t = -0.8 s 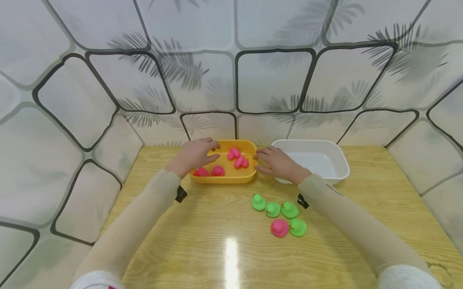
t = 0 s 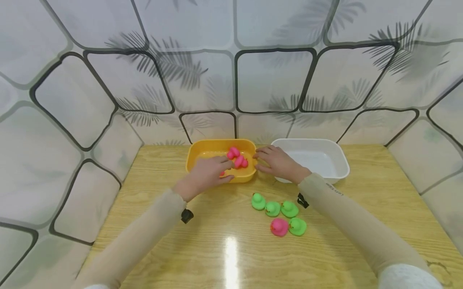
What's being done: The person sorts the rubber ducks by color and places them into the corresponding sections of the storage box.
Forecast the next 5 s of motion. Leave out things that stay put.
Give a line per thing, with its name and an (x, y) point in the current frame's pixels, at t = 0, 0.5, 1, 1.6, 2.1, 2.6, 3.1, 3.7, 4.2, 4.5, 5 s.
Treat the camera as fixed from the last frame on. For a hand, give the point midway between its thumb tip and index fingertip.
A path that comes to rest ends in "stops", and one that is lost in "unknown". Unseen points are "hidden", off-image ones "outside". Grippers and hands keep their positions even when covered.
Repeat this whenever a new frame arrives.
pink rubber duck: (279, 226) (279, 226) (279, 226) (279, 226) (279, 226) (279, 229) (279, 230) (277, 232) (272, 232) (265, 227) (252, 216)
left hand: (234, 174) (248, 192) (263, 211) (273, 226) (276, 230) (276, 232) (276, 231) (277, 234) (271, 232) (266, 227) (253, 216)

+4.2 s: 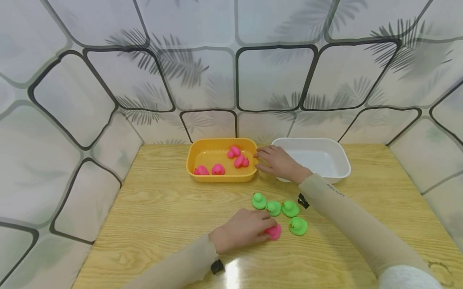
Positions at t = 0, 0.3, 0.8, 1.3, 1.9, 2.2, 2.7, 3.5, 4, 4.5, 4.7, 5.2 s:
pink rubber duck: (273, 231) (266, 226) (253, 214) (243, 200) (233, 174) (226, 166) (218, 160) (215, 153) (210, 154) stops
left hand: (272, 232) (267, 226) (254, 215) (244, 202) (234, 176) (228, 167) (219, 160) (215, 153) (214, 159) (225, 164) (228, 165) (246, 164)
right hand: (255, 162) (255, 162) (255, 162) (255, 162) (255, 162) (255, 162) (255, 162) (255, 162) (255, 162) (256, 161) (259, 161) (271, 164)

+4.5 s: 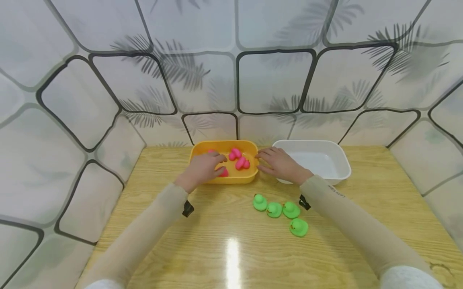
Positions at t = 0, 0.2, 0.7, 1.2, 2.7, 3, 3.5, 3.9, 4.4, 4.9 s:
green rubber duck: (260, 202) (260, 202) (260, 202) (260, 202) (260, 202) (260, 202) (260, 205) (261, 207) (270, 202) (284, 195)
left hand: (226, 166) (229, 166) (247, 165) (259, 165) (276, 160) stops
right hand: (257, 163) (259, 162) (271, 165) (284, 173) (260, 202) (259, 202) (258, 203) (260, 203) (270, 200) (285, 193)

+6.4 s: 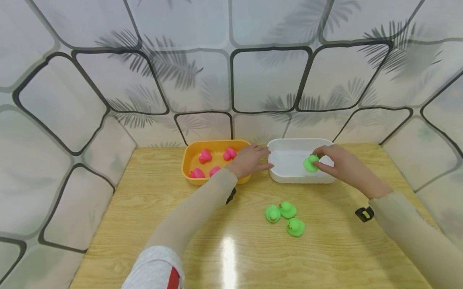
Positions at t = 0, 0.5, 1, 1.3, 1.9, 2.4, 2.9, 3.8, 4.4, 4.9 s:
green rubber duck: (311, 163) (314, 152) (316, 148) (316, 151) (325, 166) stops
right hand: (313, 161) (317, 150) (318, 145) (318, 147) (317, 156) (315, 169) (311, 184) (294, 214) (291, 223) (291, 225)

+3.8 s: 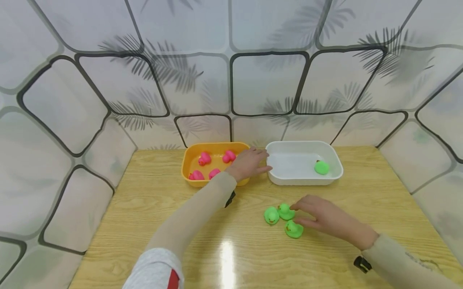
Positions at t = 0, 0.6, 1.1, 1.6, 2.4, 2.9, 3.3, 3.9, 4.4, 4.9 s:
green rubber duck: (294, 229) (294, 229) (293, 229) (296, 229) (304, 221) (309, 207) (311, 196) (313, 175) (313, 162) (312, 158)
right hand: (292, 215) (290, 224) (289, 226) (292, 227) (303, 218) (309, 205) (311, 195) (315, 175) (314, 162) (312, 157)

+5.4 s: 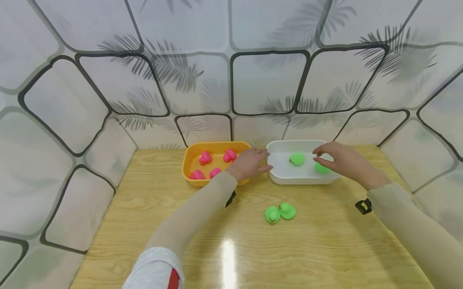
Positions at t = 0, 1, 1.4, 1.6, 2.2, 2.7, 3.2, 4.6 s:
right hand: (314, 159) (307, 186) (304, 193) (301, 197) (294, 202) (290, 206) stops

